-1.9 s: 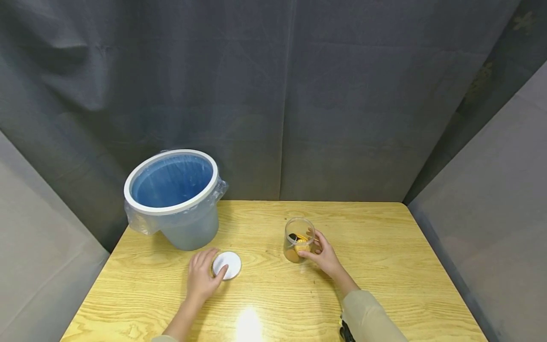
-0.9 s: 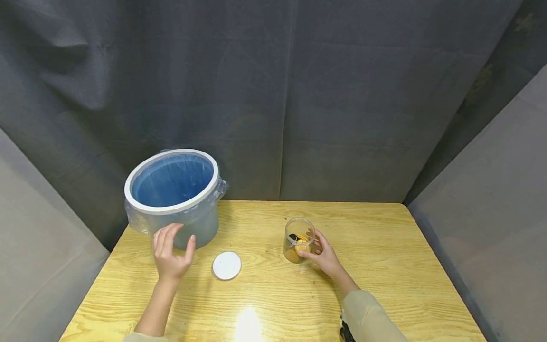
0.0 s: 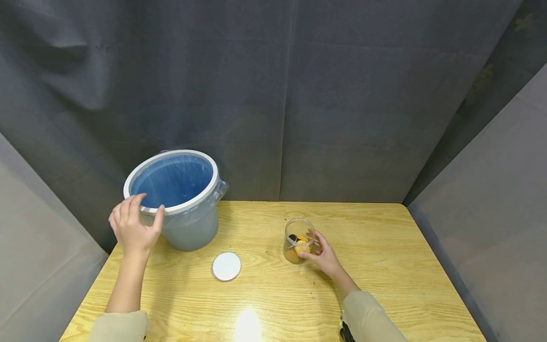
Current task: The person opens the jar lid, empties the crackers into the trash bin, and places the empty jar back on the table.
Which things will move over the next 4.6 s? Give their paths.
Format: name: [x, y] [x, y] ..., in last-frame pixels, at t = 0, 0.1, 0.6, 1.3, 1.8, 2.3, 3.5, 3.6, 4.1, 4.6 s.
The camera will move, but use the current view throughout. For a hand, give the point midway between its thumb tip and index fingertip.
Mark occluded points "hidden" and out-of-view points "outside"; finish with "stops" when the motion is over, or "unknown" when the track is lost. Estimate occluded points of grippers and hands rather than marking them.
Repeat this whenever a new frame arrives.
left hand: [164, 201] [159, 197] [145, 184] [141, 184] [145, 188] stops
right hand: [312, 239] [312, 239] [312, 239] [312, 239] [312, 239] [312, 239] [309, 239] [308, 239] [307, 239] [304, 231]

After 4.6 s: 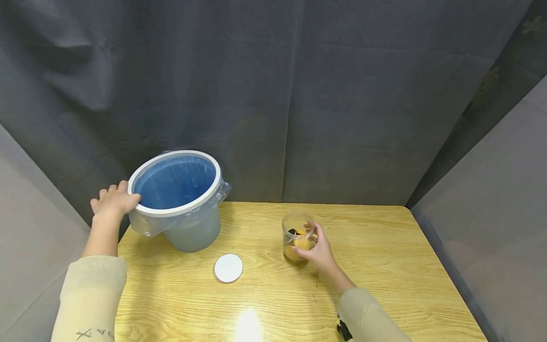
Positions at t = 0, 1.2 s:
clear plastic jar: [297, 237] [287, 206]
bunch of yellow and dark crackers: [298, 244] [290, 216]
right hand: [307, 233] [298, 205]

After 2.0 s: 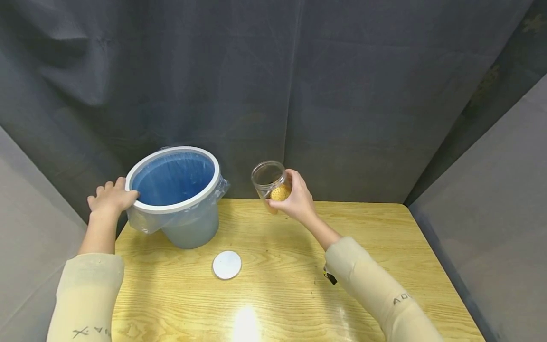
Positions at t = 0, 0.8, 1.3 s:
clear plastic jar: [272, 185] [253, 175] [242, 167]
bunch of yellow and dark crackers: [278, 194] [261, 181] [253, 175]
right hand: [284, 186] [266, 176] [257, 170]

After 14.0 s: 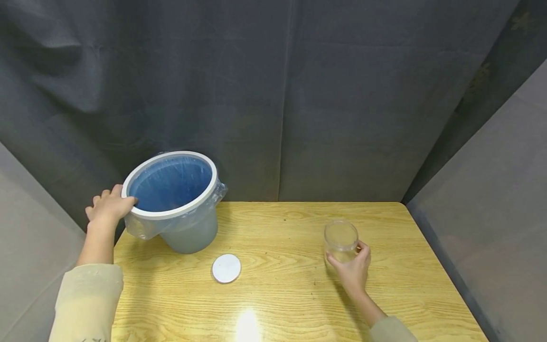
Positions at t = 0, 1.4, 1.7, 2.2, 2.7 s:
clear plastic jar: [340, 244] [345, 255] stops
right hand: [347, 245] [351, 256] stops

